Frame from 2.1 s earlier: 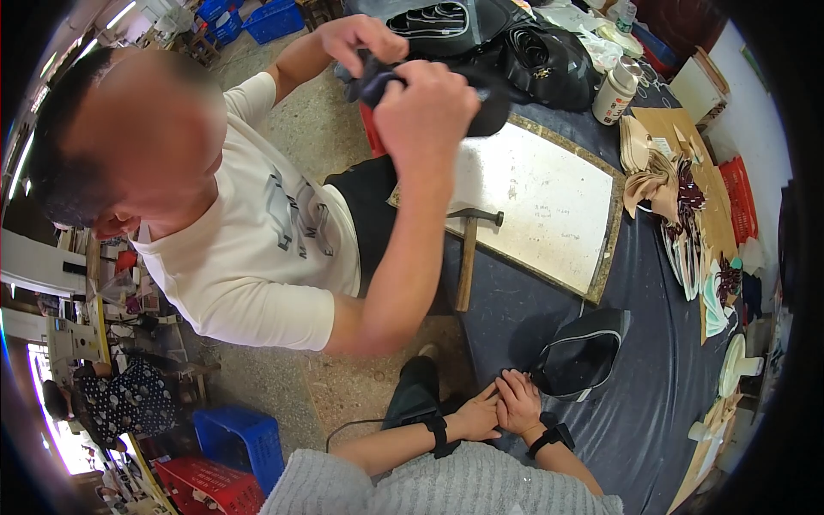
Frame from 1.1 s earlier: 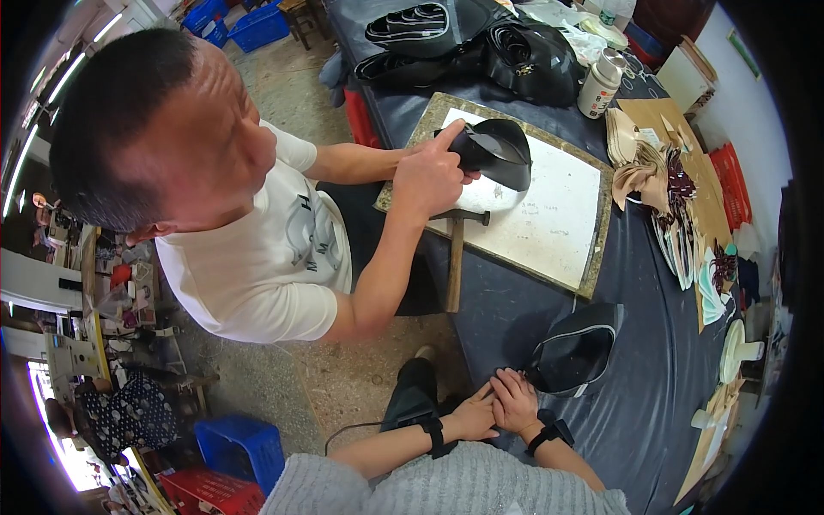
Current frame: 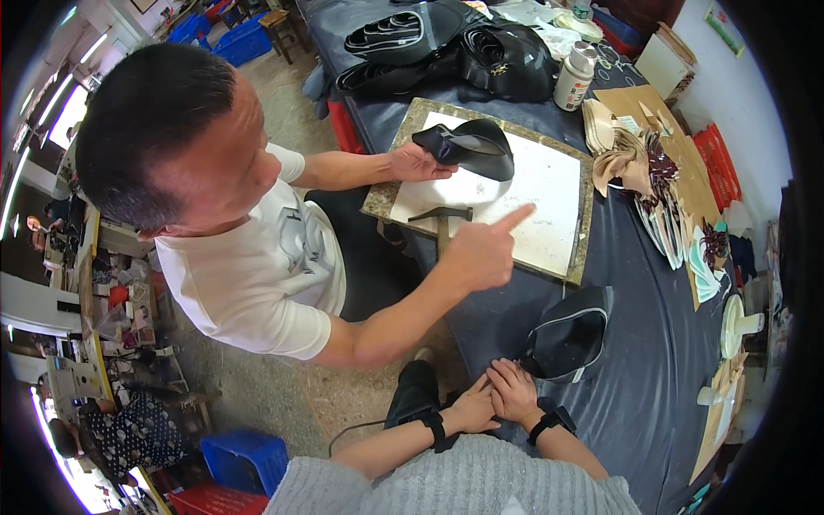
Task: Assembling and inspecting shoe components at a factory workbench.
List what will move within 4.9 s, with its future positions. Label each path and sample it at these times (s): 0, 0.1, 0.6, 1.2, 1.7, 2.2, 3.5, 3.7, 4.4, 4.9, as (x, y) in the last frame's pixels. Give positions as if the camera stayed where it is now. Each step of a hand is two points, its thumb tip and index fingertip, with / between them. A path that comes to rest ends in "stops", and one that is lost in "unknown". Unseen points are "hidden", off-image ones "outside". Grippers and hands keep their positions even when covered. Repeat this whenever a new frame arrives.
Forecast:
black shoe upper with grey trim: (569, 337) (569, 337) (571, 330) (534, 388) (518, 375) (543, 360) (592, 307) stops
left hand: (496, 428)/(505, 402) (495, 428)/(506, 401) (494, 417)/(511, 387) (478, 375)/(493, 368) (501, 365)/(496, 327) (531, 363)/(521, 311) (509, 382)/(520, 341) (506, 380)/(516, 340) unknown
right hand: (493, 391)/(490, 372) (493, 392)/(491, 372) (541, 381)/(549, 365) (550, 392)/(540, 363) (531, 406)/(522, 386) (569, 378)/(566, 384) (536, 349)/(547, 324) (513, 361)/(517, 337) (517, 373)/(523, 347) (517, 373)/(522, 347)

